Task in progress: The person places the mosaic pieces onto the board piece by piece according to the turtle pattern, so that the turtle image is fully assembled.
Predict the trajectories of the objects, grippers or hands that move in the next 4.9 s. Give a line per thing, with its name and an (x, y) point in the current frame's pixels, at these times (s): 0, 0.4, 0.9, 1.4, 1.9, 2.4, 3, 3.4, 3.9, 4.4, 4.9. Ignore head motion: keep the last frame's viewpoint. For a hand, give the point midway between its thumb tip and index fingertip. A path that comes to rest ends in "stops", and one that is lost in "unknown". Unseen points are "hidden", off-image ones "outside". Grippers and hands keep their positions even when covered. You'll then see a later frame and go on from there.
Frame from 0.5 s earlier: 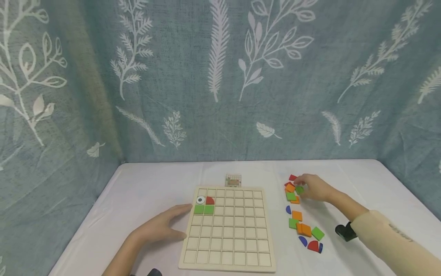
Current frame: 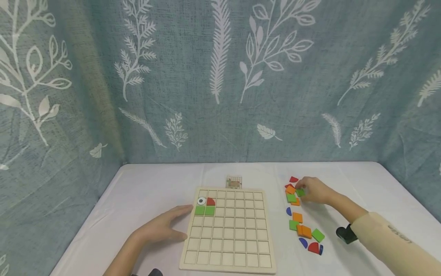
green square tile: (300, 192) (300, 193) (303, 194) (306, 197) (321, 206) (293, 205) (260, 203) (236, 205) (221, 203) (209, 218) (209, 218)
right hand: (285, 193) (285, 194) (288, 196) (294, 198) (302, 205) (288, 204) (251, 202) (228, 204) (211, 205) (197, 218) (197, 219)

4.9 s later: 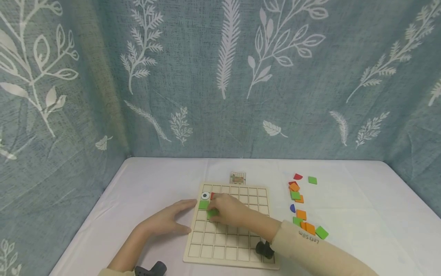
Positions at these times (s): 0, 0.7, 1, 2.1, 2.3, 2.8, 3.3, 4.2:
right hand: (200, 214) (199, 215) (206, 217) (266, 211) (276, 213) (299, 231) (303, 241) (303, 242)

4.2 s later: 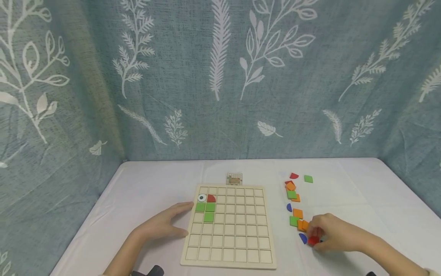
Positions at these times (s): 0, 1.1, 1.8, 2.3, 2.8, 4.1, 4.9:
red quarter-circle tile: (314, 241) (299, 232) (259, 218) (236, 208) (228, 207) (220, 206) (220, 209)
right hand: (299, 242) (286, 233) (250, 219) (227, 208) (218, 208) (210, 208) (212, 208)

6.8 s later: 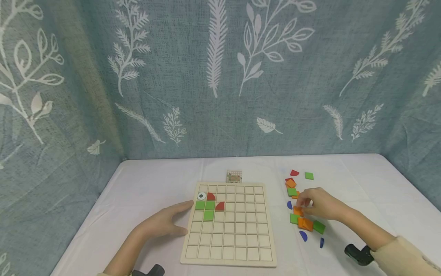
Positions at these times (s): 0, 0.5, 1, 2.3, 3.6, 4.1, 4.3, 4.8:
orange square tile: (298, 211) (298, 211) (298, 211) (276, 203) (219, 216) stops
right hand: (287, 208) (286, 212) (285, 212) (266, 201) (209, 215) (209, 216) (215, 214) (236, 214)

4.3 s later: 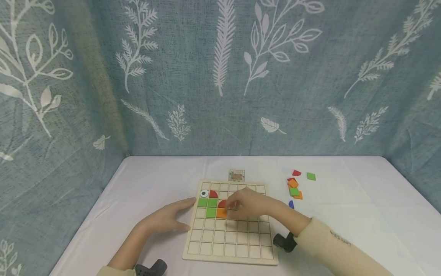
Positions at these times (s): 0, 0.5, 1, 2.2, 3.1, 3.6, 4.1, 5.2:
red quarter-circle tile: (296, 172) (296, 172) (296, 172) (296, 173) (297, 173) (297, 175) (282, 177) (212, 215)
right hand: (218, 212) (239, 212) (263, 207) (284, 173) (284, 174) (285, 176) (270, 178) (203, 216)

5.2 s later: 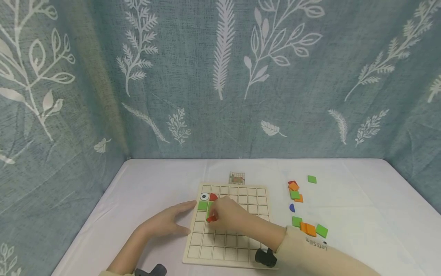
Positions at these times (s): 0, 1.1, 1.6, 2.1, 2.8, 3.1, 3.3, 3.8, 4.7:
right hand: (203, 219) (202, 226) (203, 228) (202, 224) (249, 192) (272, 182) (281, 181) (282, 184) (280, 181)

